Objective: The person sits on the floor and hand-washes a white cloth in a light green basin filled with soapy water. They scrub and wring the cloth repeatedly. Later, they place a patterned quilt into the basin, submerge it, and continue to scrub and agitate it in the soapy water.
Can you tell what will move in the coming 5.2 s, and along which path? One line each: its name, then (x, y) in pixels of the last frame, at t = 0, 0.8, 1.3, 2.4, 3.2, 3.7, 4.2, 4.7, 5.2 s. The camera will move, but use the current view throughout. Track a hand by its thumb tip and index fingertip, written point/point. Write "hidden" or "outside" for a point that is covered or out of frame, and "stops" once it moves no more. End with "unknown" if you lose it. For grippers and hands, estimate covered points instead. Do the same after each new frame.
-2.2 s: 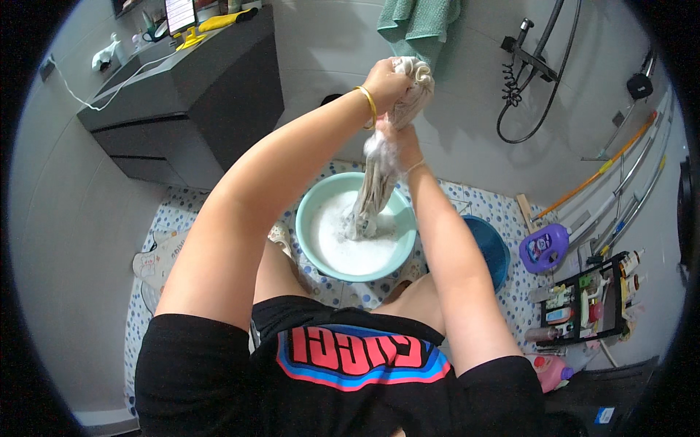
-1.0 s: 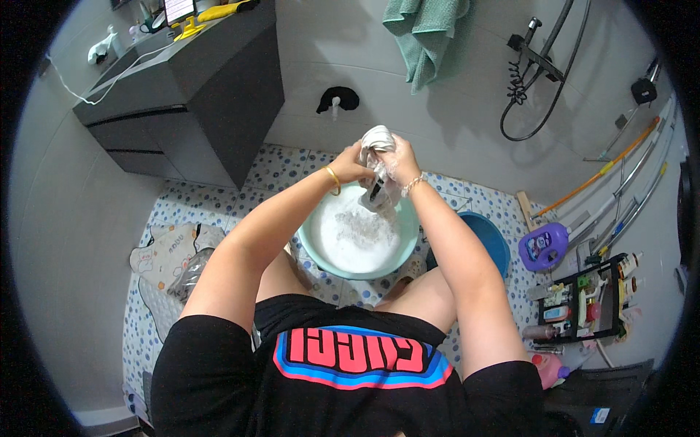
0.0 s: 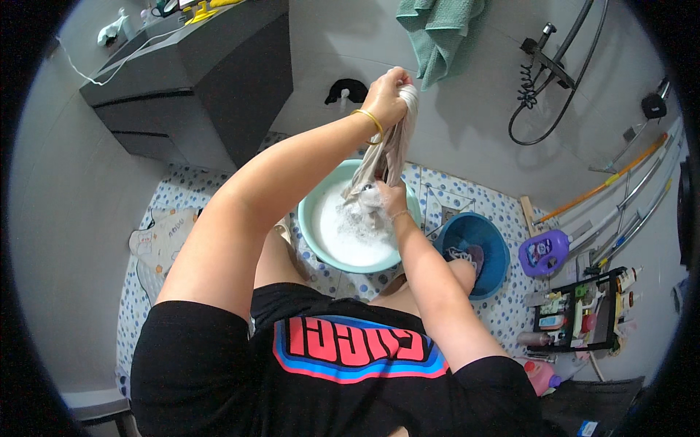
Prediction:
white cloth: (387, 153) (392, 125) (387, 139) (410, 121) (388, 123) (384, 135) (388, 147) (388, 152) (378, 150)
left hand: (406, 92)/(405, 85) (408, 51)/(408, 42) (410, 95)/(424, 83) (394, 75)/(407, 77) (387, 167)/(371, 124) (363, 127)/(363, 118) (379, 135)/(378, 121) (379, 171)/(385, 119) (369, 140)/(378, 137)
right hand: (377, 180)/(379, 174) (377, 185)/(375, 190) (382, 165)/(400, 148) (382, 159)/(390, 147) (407, 109)/(401, 104) (407, 136)/(405, 130) (418, 155)/(387, 146) (401, 165)/(392, 160) (374, 166)/(372, 151)

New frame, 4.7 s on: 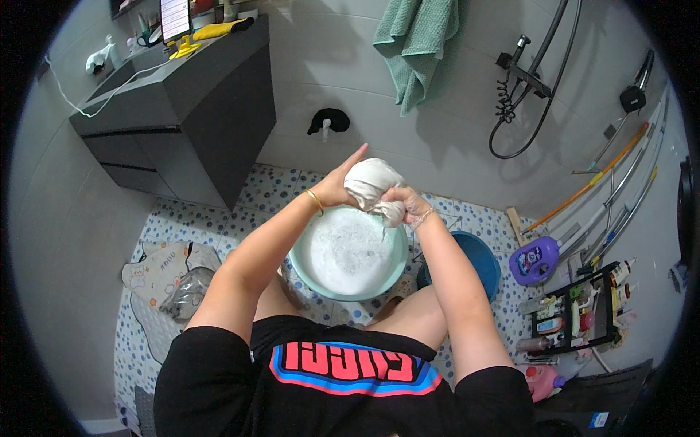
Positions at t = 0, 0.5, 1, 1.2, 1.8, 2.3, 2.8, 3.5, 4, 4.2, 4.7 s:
white cloth: (372, 184) (362, 182) (366, 186) (369, 196) (367, 197) (363, 189) (363, 186) (371, 185) (380, 185) (377, 185) (374, 177)
left hand: (365, 202)/(368, 151) (353, 172)/(362, 168) (355, 201)/(355, 164) (354, 217)/(382, 178) (351, 212)/(359, 183) (359, 193)/(365, 171) (363, 171)/(364, 171) (368, 173)/(363, 163) (378, 175)/(372, 171) (368, 167)/(368, 169) (364, 159)/(369, 159)
right hand: (385, 196)/(377, 191) (360, 198)/(357, 182) (369, 205)/(364, 192) (367, 210)/(360, 200) (364, 217)/(368, 195) (365, 217)/(361, 188) (358, 207)/(373, 179) (398, 178)/(380, 171) (397, 172)/(388, 169) (389, 174)/(392, 171) (388, 161)/(392, 159)

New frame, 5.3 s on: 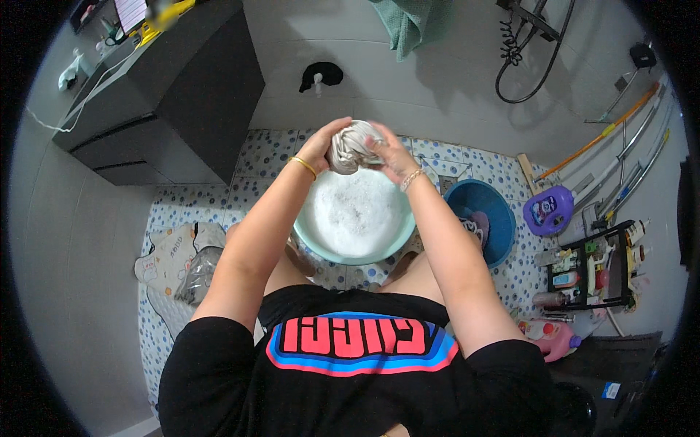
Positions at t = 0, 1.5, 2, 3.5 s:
left hand: (344, 114)/(359, 125) (219, 262)/(222, 262) (232, 282)/(230, 288) (241, 271)/(237, 282)
right hand: (367, 134)/(373, 122) (249, 184)/(247, 187) (188, 243)/(188, 248) (188, 195)/(179, 207)

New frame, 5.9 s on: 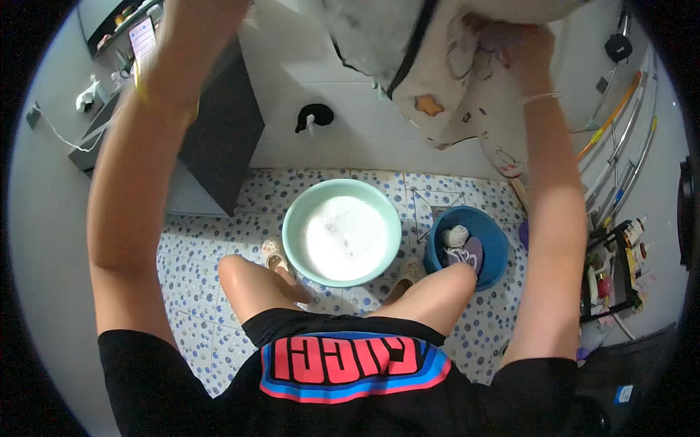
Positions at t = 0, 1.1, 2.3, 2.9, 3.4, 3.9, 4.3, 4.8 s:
patterned quilt with clear plastic panel: (443, 55) (311, 194) (330, 184) (333, 181) (335, 179) (337, 179) (338, 172) (342, 176)
right hand: (494, 28)/(497, 30) (404, 207)/(390, 179) (362, 264)/(360, 232) (363, 265)/(361, 234) (367, 263)/(364, 239) (370, 254)/(366, 236) (365, 253)/(366, 238) (348, 243)/(346, 239)

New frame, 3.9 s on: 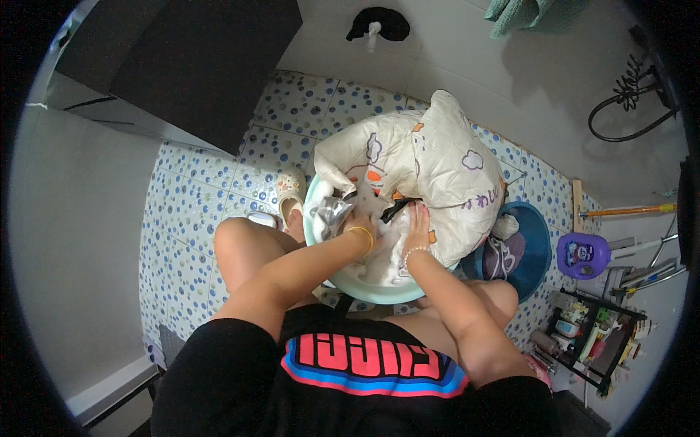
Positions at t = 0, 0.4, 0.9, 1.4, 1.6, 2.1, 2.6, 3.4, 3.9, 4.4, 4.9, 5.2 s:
patterned quilt with clear plastic panel: (407, 184) (413, 185) (416, 179) (415, 177) (417, 176) (410, 195) stops
left hand: (376, 240)/(371, 218) (358, 194)/(351, 155) (384, 232)/(385, 202) (391, 240)/(373, 238) (390, 240)/(376, 237) (384, 213)/(381, 204) (368, 217)/(372, 210) (376, 236)/(375, 226) (375, 237)/(378, 223) (376, 237)/(379, 222) (379, 235)/(372, 228) (381, 237)/(376, 230)
right hand: (409, 237)/(411, 212) (404, 236)/(410, 215) (389, 236)/(388, 228) (404, 204)/(395, 180) (400, 198)/(397, 184) (400, 190)/(401, 180) (375, 228)/(381, 223) (373, 243)/(374, 240) (373, 237)/(372, 233) (373, 236)/(378, 232) (386, 232)/(390, 233) (398, 231)/(405, 232)

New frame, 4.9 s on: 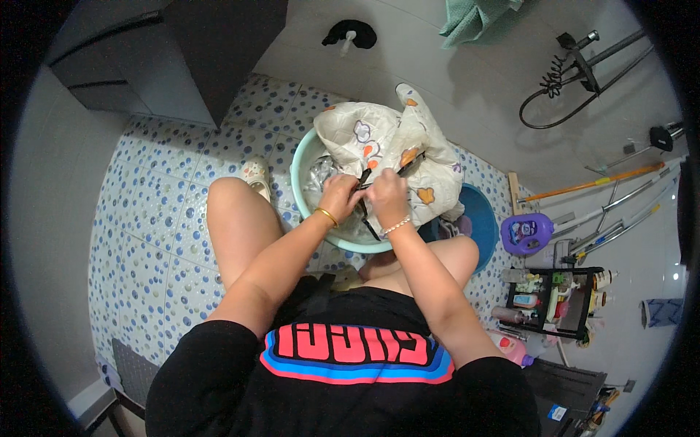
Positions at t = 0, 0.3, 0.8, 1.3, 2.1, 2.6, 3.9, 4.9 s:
left hand: (363, 195)/(356, 188) (366, 195)/(361, 188) (365, 194)/(363, 187) (359, 195)/(353, 191) (357, 193)/(351, 192) (343, 183)/(341, 175) (319, 155)/(321, 160) (338, 167)/(330, 141)
right hand: (371, 188)/(375, 188) (381, 187)/(386, 188) (377, 189)/(383, 192) (367, 194)/(375, 197) (424, 162)/(430, 167) (365, 195)/(376, 193) (394, 175)/(397, 174) (393, 214)/(395, 215)

